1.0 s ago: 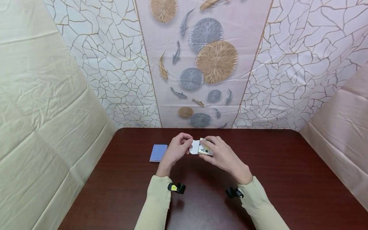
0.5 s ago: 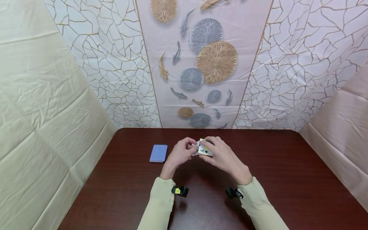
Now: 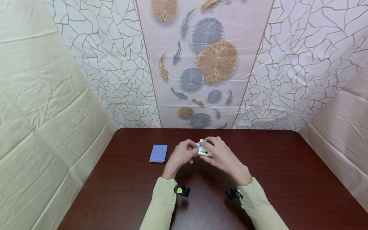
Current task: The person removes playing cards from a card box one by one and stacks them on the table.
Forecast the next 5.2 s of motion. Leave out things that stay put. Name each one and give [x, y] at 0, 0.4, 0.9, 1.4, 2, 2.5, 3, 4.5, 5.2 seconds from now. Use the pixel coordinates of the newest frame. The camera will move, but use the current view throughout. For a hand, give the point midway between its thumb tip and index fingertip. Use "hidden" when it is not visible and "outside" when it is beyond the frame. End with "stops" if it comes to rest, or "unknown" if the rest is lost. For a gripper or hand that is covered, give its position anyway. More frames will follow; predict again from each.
left hand: [202, 148] [201, 149] [201, 150] [200, 151] [199, 152] [199, 149] [198, 149] [192, 143] [186, 138]

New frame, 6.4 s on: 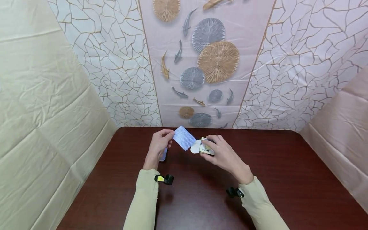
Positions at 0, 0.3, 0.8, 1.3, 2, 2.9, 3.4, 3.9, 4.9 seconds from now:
blue-backed playing card: [185, 138] [181, 137] [176, 138] [168, 142] [163, 145] [160, 149] [160, 150] stops
left hand: [178, 132] [175, 130] [171, 130] [167, 132] [163, 135] [162, 139] [161, 142] [162, 143] [162, 136]

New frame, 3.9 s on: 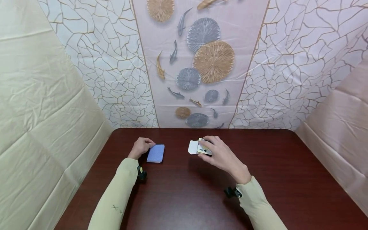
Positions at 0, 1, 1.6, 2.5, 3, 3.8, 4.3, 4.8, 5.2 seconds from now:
left hand: [159, 144] [158, 137] [163, 134] [168, 129] [176, 131] [190, 137] [196, 141] [198, 146] [199, 148]

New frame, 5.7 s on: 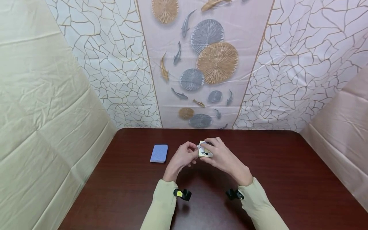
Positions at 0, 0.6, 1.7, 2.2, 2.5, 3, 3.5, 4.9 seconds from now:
blue-backed playing card: hidden [199, 147] [196, 146] [195, 145] [195, 144] [193, 143] [192, 142] [183, 136]
left hand: [202, 150] [201, 151] [197, 146] [194, 145] [193, 144] [190, 143] [187, 140] [179, 127]

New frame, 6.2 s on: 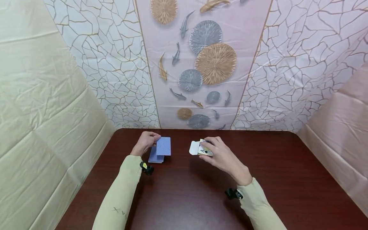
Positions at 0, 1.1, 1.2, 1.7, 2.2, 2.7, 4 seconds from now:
blue-backed playing card: [164, 146] [158, 151] [158, 151] stops
left hand: [164, 137] [159, 140] [159, 141] [159, 143] [160, 144] [159, 137] [171, 132]

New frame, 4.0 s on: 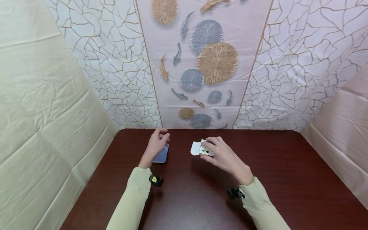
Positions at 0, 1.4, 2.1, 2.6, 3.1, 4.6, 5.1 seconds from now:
left hand: [172, 132] [200, 145] [202, 147] [201, 149] [200, 151] stops

